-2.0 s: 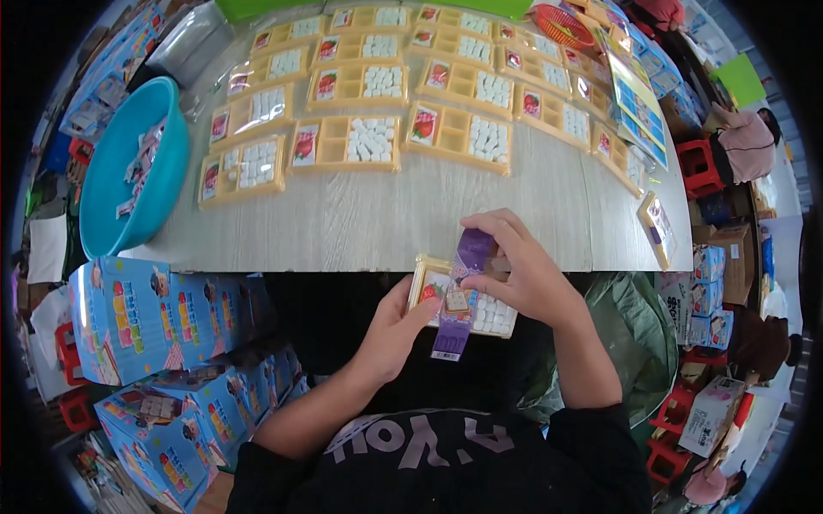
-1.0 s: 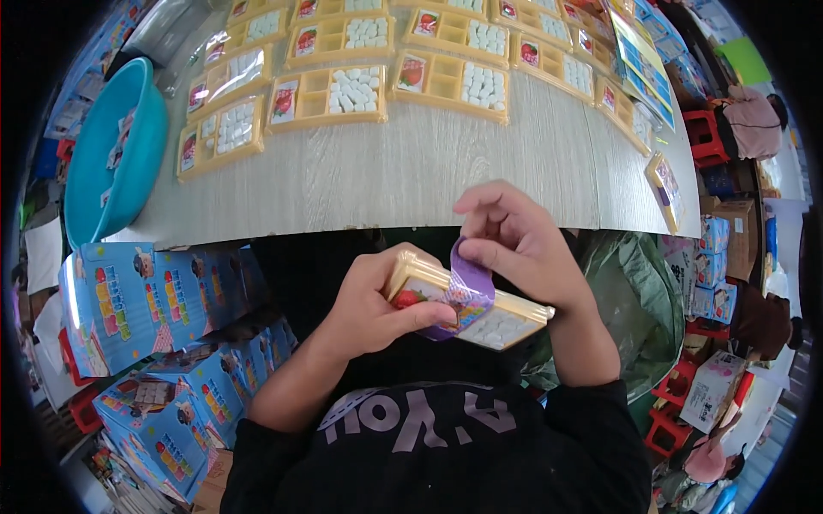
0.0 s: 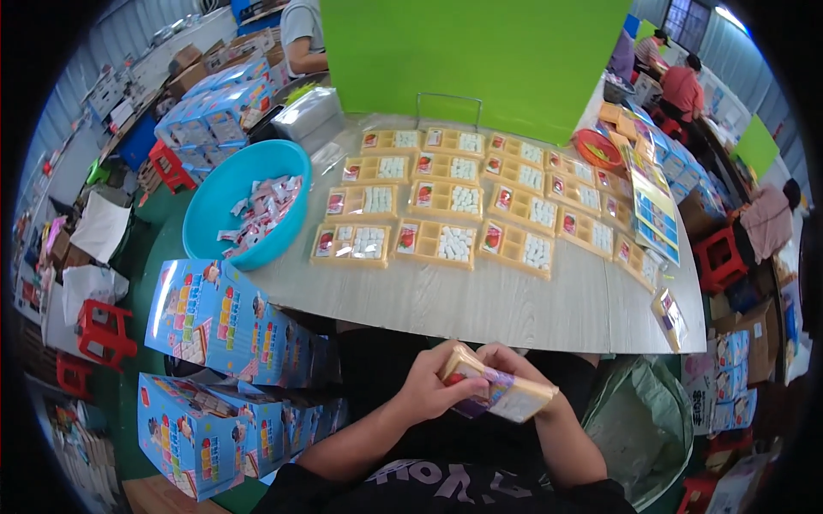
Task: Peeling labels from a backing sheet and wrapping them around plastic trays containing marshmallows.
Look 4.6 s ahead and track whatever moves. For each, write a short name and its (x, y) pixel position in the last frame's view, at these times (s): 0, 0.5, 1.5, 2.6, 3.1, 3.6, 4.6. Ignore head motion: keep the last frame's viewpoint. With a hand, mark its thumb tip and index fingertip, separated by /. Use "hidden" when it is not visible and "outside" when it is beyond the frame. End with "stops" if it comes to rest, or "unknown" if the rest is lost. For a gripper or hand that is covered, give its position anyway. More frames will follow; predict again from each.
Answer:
yellow marshmallow tray: (499, 384) (476, 309) (520, 375) (674, 312) (677, 318) stops
purple label strip: (492, 388) (458, 321) (501, 368) (673, 313) stops
yellow backing sheet: (651, 195) (651, 195) (651, 195) (651, 195) (651, 195) (652, 201) (610, 326)
blue label strip: (655, 211) (655, 211) (655, 211) (655, 211) (655, 211) (656, 216) (623, 329)
blue label strip: (657, 226) (657, 226) (657, 226) (657, 226) (657, 226) (655, 230) (639, 341)
left hand: (481, 384)/(472, 360) (436, 304)/(419, 281) (495, 350)/(492, 334) (533, 335)/(539, 321) (535, 338)/(542, 325) (536, 336)/(540, 325) (520, 309)/(528, 299)
right hand: (490, 385)/(477, 363) (456, 407)/(459, 377) (583, 362)/(586, 353) (669, 339)/(681, 319) (690, 319)/(705, 305) (661, 220)/(668, 234) (649, 302)/(643, 285)

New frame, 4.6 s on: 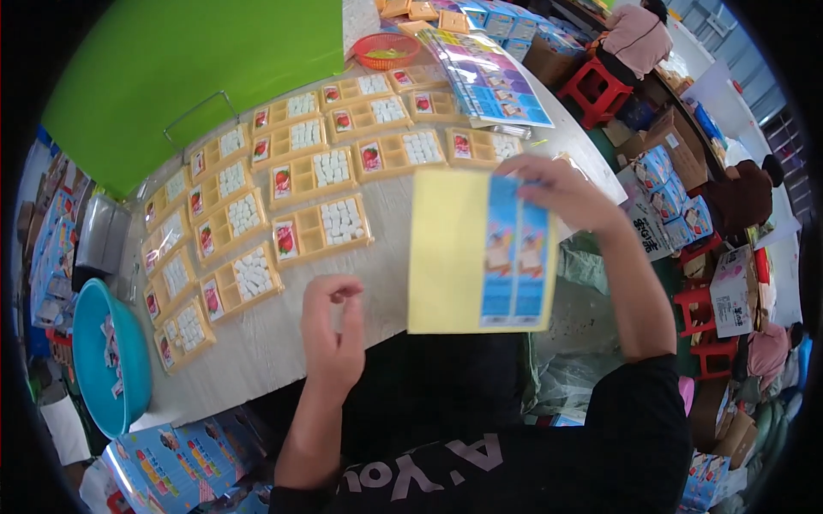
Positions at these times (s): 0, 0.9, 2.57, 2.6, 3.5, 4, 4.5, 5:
yellow backing sheet: (482, 252) (453, 301) (457, 303) (459, 304) (457, 305) (467, 271) (461, 236) (461, 236)
blue label strip: (500, 249) (464, 290) (465, 293) (466, 293) (534, 321) (592, 381) (574, 364) (451, 335)
yellow marshmallow tray: (320, 229) (320, 229) (320, 229) (320, 229) (320, 229) (320, 229) (322, 226) (345, 258)
blue label strip: (531, 252) (494, 286) (494, 290) (496, 291) (500, 281) (496, 278) (507, 217) (507, 217)
left hand: (357, 301)/(359, 285) (444, 303)/(438, 265) (441, 303)/(424, 255) (440, 304)/(423, 257) (442, 297)/(439, 261) (451, 258)/(460, 229) (353, 270)/(337, 236) (374, 311)/(362, 274)
right hand: (522, 193)/(504, 177) (457, 253)/(444, 233) (458, 254)/(456, 237) (456, 255)/(455, 239) (592, 314)/(602, 309) (642, 344)/(644, 335) (613, 325)/(615, 316) (493, 300)/(492, 294)

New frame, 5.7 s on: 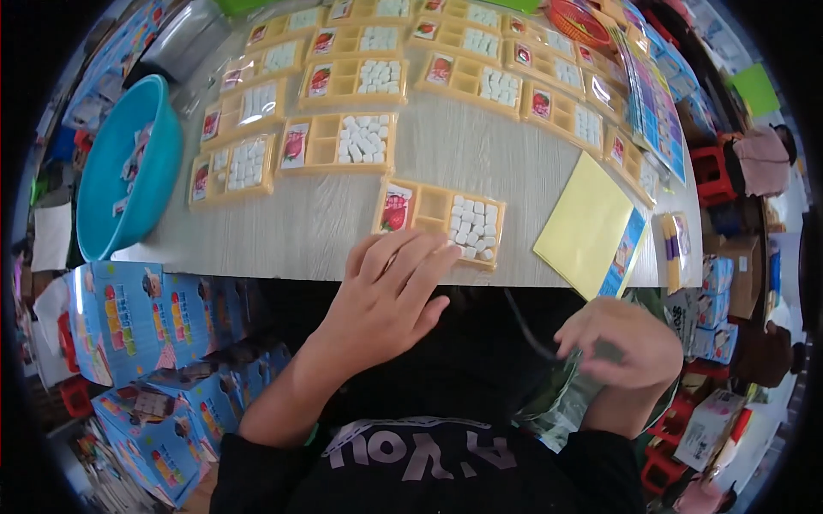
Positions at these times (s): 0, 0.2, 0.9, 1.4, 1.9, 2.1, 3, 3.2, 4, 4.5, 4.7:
blue label strip: (527, 330) (474, 392) (430, 233) (427, 229) (426, 229) (415, 233) (402, 285) (398, 292) (400, 343) (400, 379) (405, 369)
yellow marshmallow tray: (440, 222) (430, 224) (430, 224) (430, 224) (430, 224) (430, 224) (415, 289) (411, 296) (411, 356) (406, 377) (411, 367)
left hand: (435, 302)/(446, 255) (439, 373)/(452, 309) (411, 312)/(390, 267) (415, 311)/(423, 286) (413, 301)/(423, 282) (409, 309)/(418, 286) (336, 280)/(363, 271) (331, 280)/(366, 271) (381, 356)/(374, 326) (383, 390)/(365, 356) (387, 375)/(366, 343)
right hand: (584, 365)/(591, 356) (552, 399)/(557, 391) (454, 181)/(449, 151) (447, 182)/(427, 144) (444, 182)/(425, 150) (431, 201)/(415, 154) (406, 266)/(407, 207) (404, 273)/(406, 214) (415, 296)/(409, 284) (387, 361)/(358, 334) (390, 352)/(361, 329)

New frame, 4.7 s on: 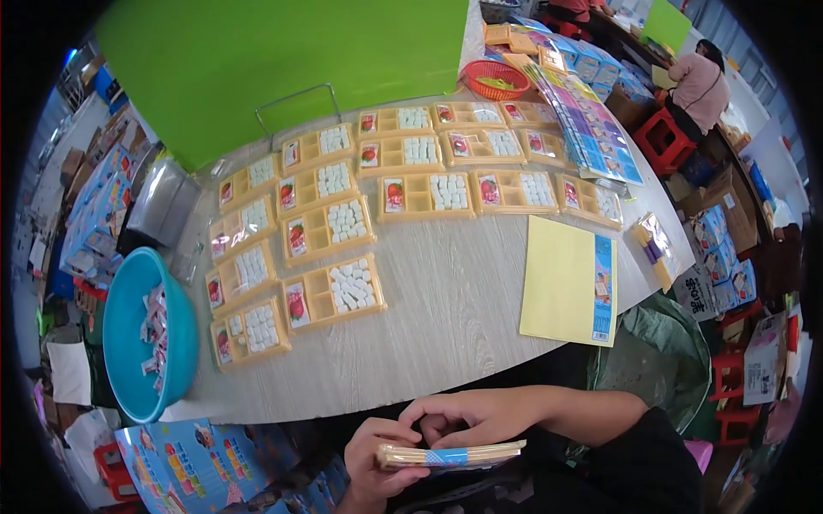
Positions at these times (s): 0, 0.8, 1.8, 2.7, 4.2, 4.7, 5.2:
yellow marshmallow tray: (657, 247) (657, 247) (657, 247) (657, 247) (657, 247) (667, 241) (676, 235)
purple label strip: (655, 248) (655, 248) (655, 248) (655, 248) (655, 248) (665, 240) (673, 233)
blue label strip: (447, 457) (369, 400) (433, 433) (472, 436) (660, 237) (679, 224) (651, 247)
yellow marshmallow tray: (450, 456) (410, 388) (470, 433) (488, 460) (660, 241) (680, 228) (654, 253)
left hand: (434, 466)/(409, 445) (380, 386)/(282, 356) (422, 428)/(381, 374) (464, 432)/(470, 389) (513, 369)/(518, 347) stops
right hand: (431, 449)/(402, 436) (446, 438)/(424, 402) (458, 449)/(460, 425) (499, 444)/(522, 420) (657, 256)/(675, 225) (676, 240)/(689, 222) (673, 244)/(683, 224)

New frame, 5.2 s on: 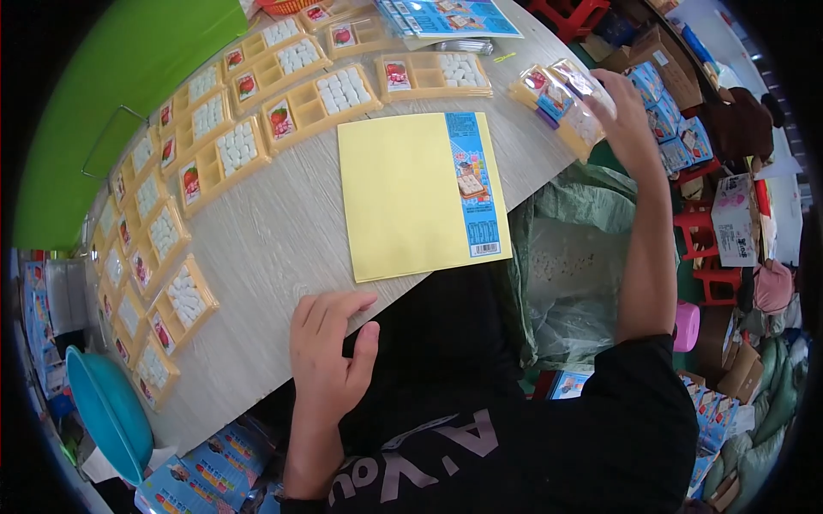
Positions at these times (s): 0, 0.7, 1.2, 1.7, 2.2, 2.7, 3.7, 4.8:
yellow marshmallow tray: (585, 87) (566, 98) stops
purple label strip: (580, 85) (562, 92) (558, 98) stops
yellow backing sheet: (423, 195) (423, 195) (416, 202) (367, 281) (370, 279) (369, 278) (367, 280) (302, 254)
blue label strip: (473, 182) (473, 182) (468, 194) (416, 248) (421, 249) (421, 246) (412, 259) (607, 317)
left hand: (370, 323)/(367, 300) (367, 324)/(366, 303) (417, 295)/(414, 267) (358, 294)/(338, 250) (366, 287)/(343, 240) (363, 284)/(341, 240) (355, 289)/(337, 243) (434, 132)/(435, 84)
right hand: (585, 99)/(594, 74) (579, 117)/(588, 96) (493, 171)/(492, 139) (405, 235)/(369, 174) (409, 243)/(372, 184) (409, 242)/(378, 190) (390, 205)/(384, 192) (629, 301)/(635, 292)

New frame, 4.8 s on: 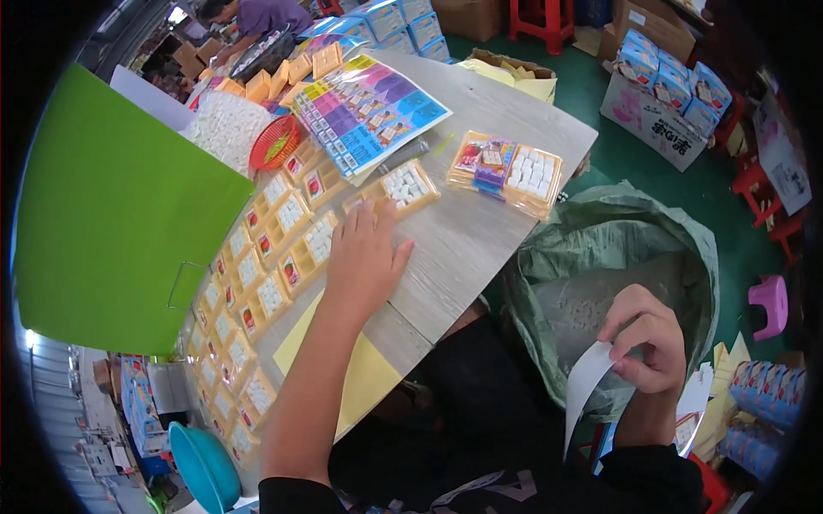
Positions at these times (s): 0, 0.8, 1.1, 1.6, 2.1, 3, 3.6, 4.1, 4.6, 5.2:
blue label strip: (581, 388) (542, 408) (469, 424) (405, 310) (410, 304) (415, 303) (413, 302) (413, 300) (408, 312) (323, 442)
yellow marshmallow tray: (391, 194) (416, 298) (409, 315) (409, 315) (409, 315) (409, 315) (409, 315) (414, 315) (409, 321) (323, 457)
left hand: (407, 244)/(391, 204) (430, 337)/(422, 309) (407, 390)/(392, 350) (396, 368)/(374, 332) (405, 367)/(391, 332) (404, 360)/(401, 329) (405, 354)/(404, 326) (406, 353)/(404, 325) (406, 379)/(402, 346) (293, 442)/(281, 415)
right hand: (608, 366)/(614, 355) (564, 354)/(571, 339) (464, 341)/(474, 297) (418, 250)/(408, 228) (420, 248)/(403, 220) (429, 253)/(410, 223) (436, 357)/(402, 315) (447, 342)/(427, 288) (466, 333)/(445, 289) (385, 464)/(330, 437)

